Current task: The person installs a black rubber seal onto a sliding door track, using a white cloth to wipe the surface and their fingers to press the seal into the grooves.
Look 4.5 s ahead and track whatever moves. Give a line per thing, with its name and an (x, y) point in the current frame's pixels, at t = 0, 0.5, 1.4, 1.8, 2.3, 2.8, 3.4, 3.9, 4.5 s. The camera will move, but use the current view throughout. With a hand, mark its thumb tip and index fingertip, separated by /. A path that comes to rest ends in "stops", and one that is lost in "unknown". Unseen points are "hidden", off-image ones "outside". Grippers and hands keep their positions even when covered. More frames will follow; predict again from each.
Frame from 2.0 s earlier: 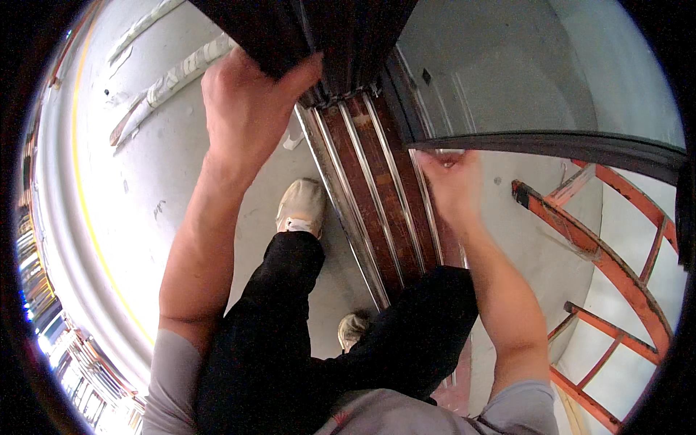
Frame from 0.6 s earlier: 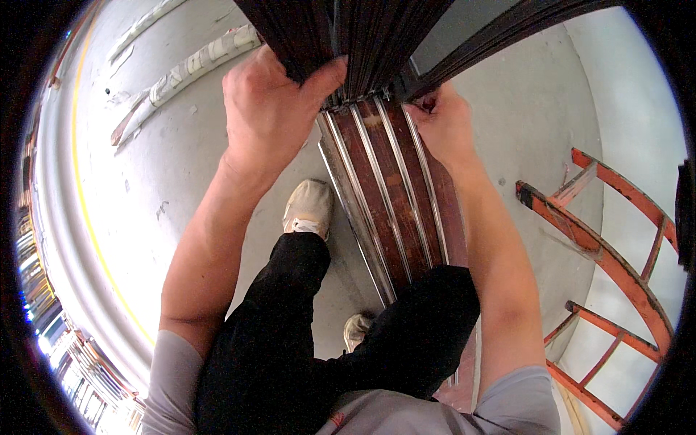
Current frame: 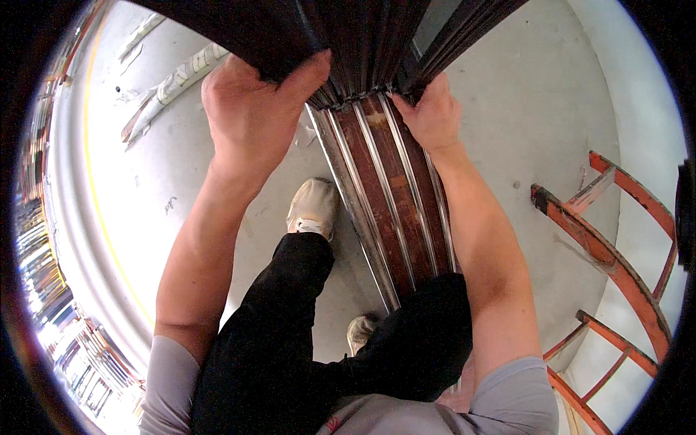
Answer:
dark-framed glass sliding door panel: (455, 38) (431, 39) (438, 47) stops
dark-framed glass sliding door panel: (256, 33) (247, 30) (281, 51) stops
crumpled white cloth: hidden hidden (371, 209) (366, 174) (391, 138) (386, 133) stops
small metal hex key: hidden hidden (387, 174) (387, 167) (398, 125) stops
left hand: (322, 60)/(309, 51) (320, 60)/(307, 54) (384, 162)/(393, 173) (372, 137)/(382, 139) (380, 126)/(394, 116) (385, 120)/(388, 117) (391, 122)/(393, 118) (395, 111)/(391, 112) (397, 111)/(395, 110)
right hand: (394, 95)/(422, 76) (391, 90)/(419, 74) (409, 171)/(401, 154) (398, 161)/(398, 155) (412, 132)/(411, 131) (402, 130)/(404, 127) (400, 124)/(399, 129) (403, 131)/(409, 140) (411, 125)/(422, 129)

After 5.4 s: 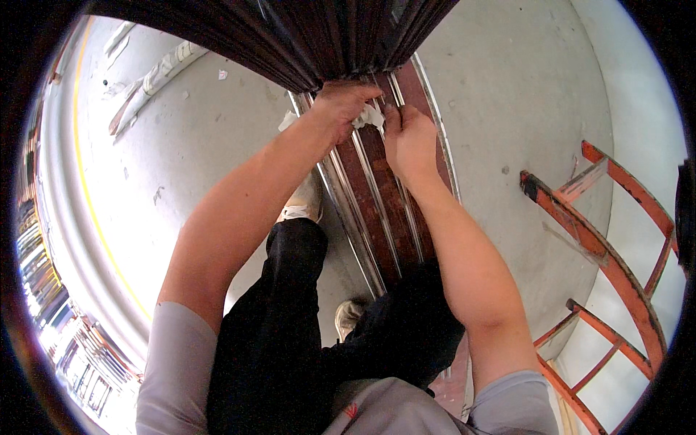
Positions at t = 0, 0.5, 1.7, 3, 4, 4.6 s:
right hand: (392, 107)/(400, 120) (394, 110)/(396, 123) (385, 111)/(383, 125) (388, 109)/(390, 121) (387, 115)/(392, 116) (381, 120)/(393, 115)

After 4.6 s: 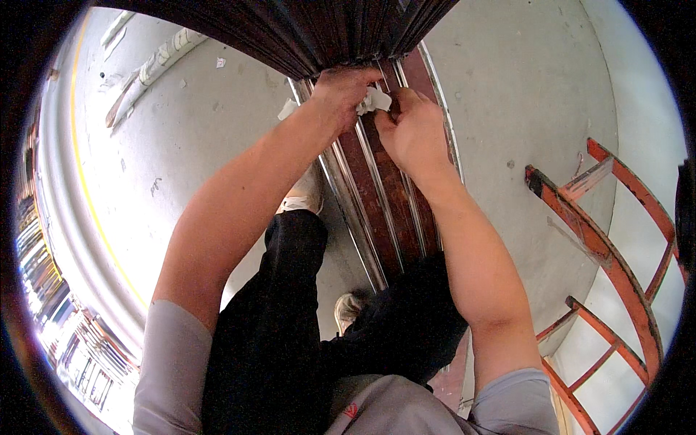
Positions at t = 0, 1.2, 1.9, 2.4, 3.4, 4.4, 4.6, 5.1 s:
crumpled white cloth: (374, 101) (372, 102) (368, 105) (368, 109) (287, 140) (236, 416) (306, 427) (283, 393)
left hand: (383, 77)/(382, 75) (381, 77)/(384, 76) (382, 80)/(384, 80) (380, 85)/(388, 82) (282, 120)/(272, 107) (223, 415)/(237, 397) (324, 418)/(325, 414) (295, 374)/(294, 364)
right hand: (386, 110)/(399, 106) (393, 113)/(399, 114) (387, 103)/(387, 109) (391, 112)/(397, 111) (393, 107)/(404, 106) (407, 205)/(416, 207) (416, 290)/(432, 301) (392, 419)/(400, 419)

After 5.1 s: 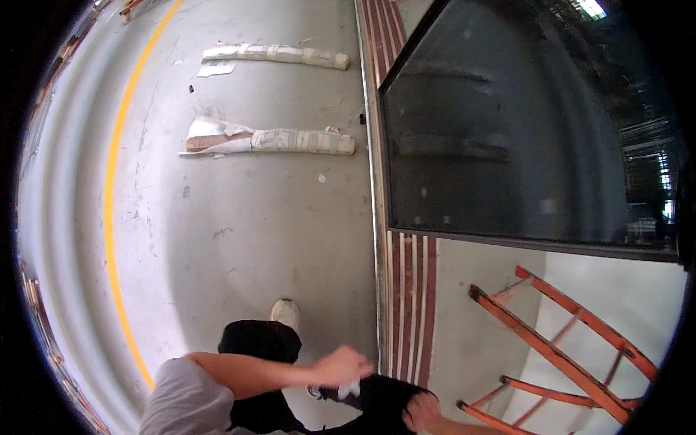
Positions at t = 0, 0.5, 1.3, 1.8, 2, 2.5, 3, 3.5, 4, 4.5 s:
left hand: (363, 372)/(358, 369) (157, 378)/(164, 368) unknown
right hand: (404, 410)/(410, 407) (265, 434)/(285, 428) (304, 120)/(315, 152) (204, 55)/(197, 71) (204, 10)/(195, 23) outside outside outside outside (403, 17)/(401, 17)

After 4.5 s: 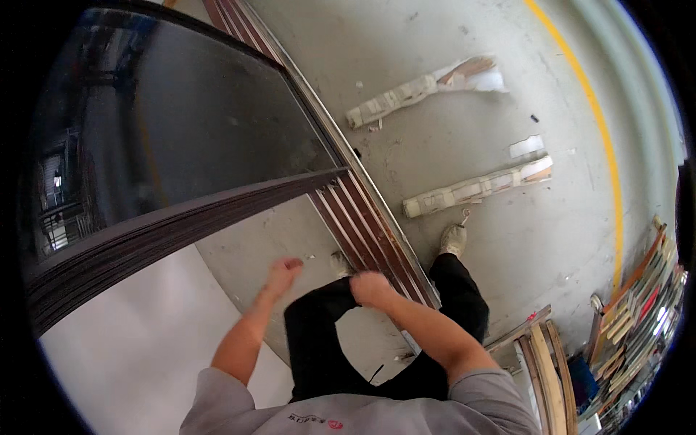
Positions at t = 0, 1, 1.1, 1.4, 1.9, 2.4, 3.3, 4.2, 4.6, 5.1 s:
dark-framed glass sliding door panel: (179, 125) (264, 154) (284, 148) (290, 151) (289, 152) (291, 152) (302, 156) (301, 158) (298, 156) (296, 152)
dark-framed glass sliding door panel: hidden hidden hidden hidden hidden hidden (333, 151) (322, 170) (319, 179) (318, 183)
small metal hex key: hidden hidden hidden (321, 185) (322, 195) (322, 205) hidden hidden hidden hidden
left hand: (299, 272)/(298, 272) (288, 189)/(281, 189) (295, 185)/(285, 185) (292, 184)/(284, 183) (291, 185)/(284, 184) (290, 186)/(285, 180) (297, 183)/(286, 171) (297, 181)/(283, 170) (295, 183)/(286, 176) (283, 178)/(277, 169)
right hand: (357, 290)/(361, 292) (320, 184)/(323, 185) (326, 174)/(328, 174) (321, 182)/(325, 182) (319, 180)/(323, 181) (318, 182)/(318, 187) (335, 165)/(341, 153) (333, 154)/(334, 144) (332, 153)/(328, 145) (331, 162)/(335, 150)

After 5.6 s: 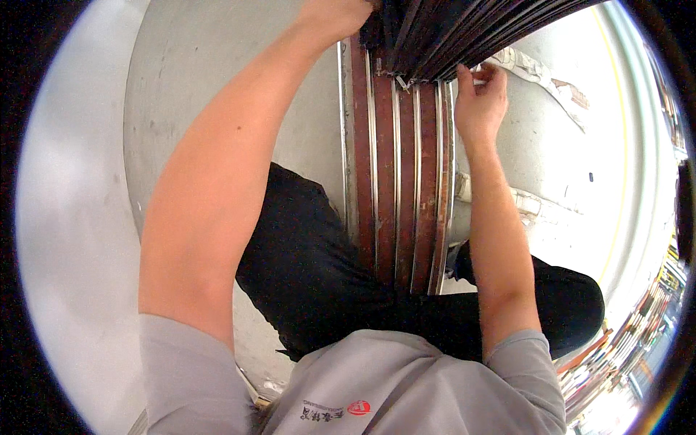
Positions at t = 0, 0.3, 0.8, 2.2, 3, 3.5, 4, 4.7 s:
dark-framed glass sliding door panel: (415, 33) (425, 27) (421, 27) (420, 23) (415, 35) (412, 19) (403, 34) (403, 34)
dark-framed glass sliding door panel: (457, 35) (457, 35) (457, 35) (457, 35) (492, 33) (507, 26) (506, 18) (503, 24)
dark-framed glass sliding door panel: (506, 30) (506, 30) (510, 24) (559, 61) (567, 73) stops
left hand: (370, 2)/outside (403, 46)/(368, 38) (408, 44)/(385, 33) (403, 34)/(385, 23) (414, 29)/(396, 25) (400, 51)/(379, 48) (406, 104)/(395, 99) (404, 94)/(397, 93)
right hand: (462, 71)/(474, 72) (423, 95)/(433, 94) (461, 47)/(472, 46) (474, 91)/(501, 100) (441, 91)/(445, 79) (445, 91)/(448, 81) (443, 97)/(446, 83) (442, 95)/(445, 77)

